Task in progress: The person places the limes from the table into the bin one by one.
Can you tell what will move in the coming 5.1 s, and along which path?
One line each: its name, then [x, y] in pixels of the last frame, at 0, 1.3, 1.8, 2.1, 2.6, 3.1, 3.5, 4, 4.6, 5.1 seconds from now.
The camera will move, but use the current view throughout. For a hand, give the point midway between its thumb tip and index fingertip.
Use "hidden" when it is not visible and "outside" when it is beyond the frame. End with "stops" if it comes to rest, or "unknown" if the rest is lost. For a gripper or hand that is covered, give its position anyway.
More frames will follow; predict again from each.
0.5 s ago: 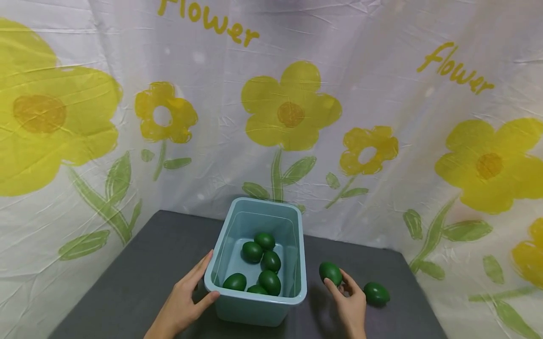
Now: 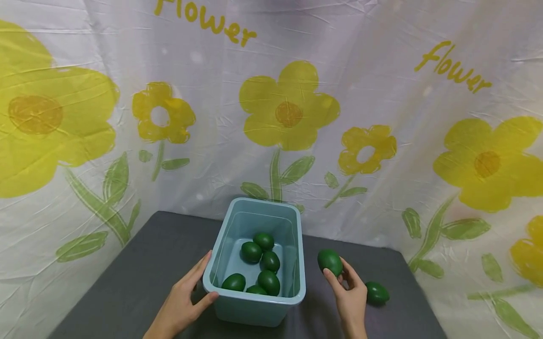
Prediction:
green lime: [330, 262] [303, 256] [292, 252] [268, 294] stops
right hand: [326, 259] [298, 253] [287, 250] [287, 250] [294, 253] [306, 262] [322, 271] [341, 281] [358, 287] [366, 296]

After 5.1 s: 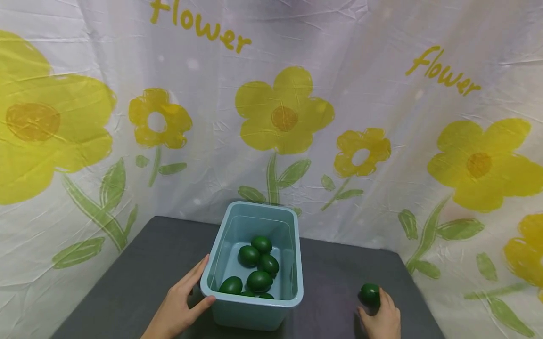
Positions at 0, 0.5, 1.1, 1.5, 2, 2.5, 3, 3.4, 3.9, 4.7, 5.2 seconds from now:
green lime: [371, 296] [371, 294] [371, 294] [370, 294] [369, 293] [369, 292] [369, 292] [364, 288] [352, 287] [344, 276] [335, 264]
right hand: [364, 298] [369, 298] [370, 296] [369, 293] [368, 294] [369, 293] [368, 293] [362, 291] [350, 288] [342, 277] [332, 265]

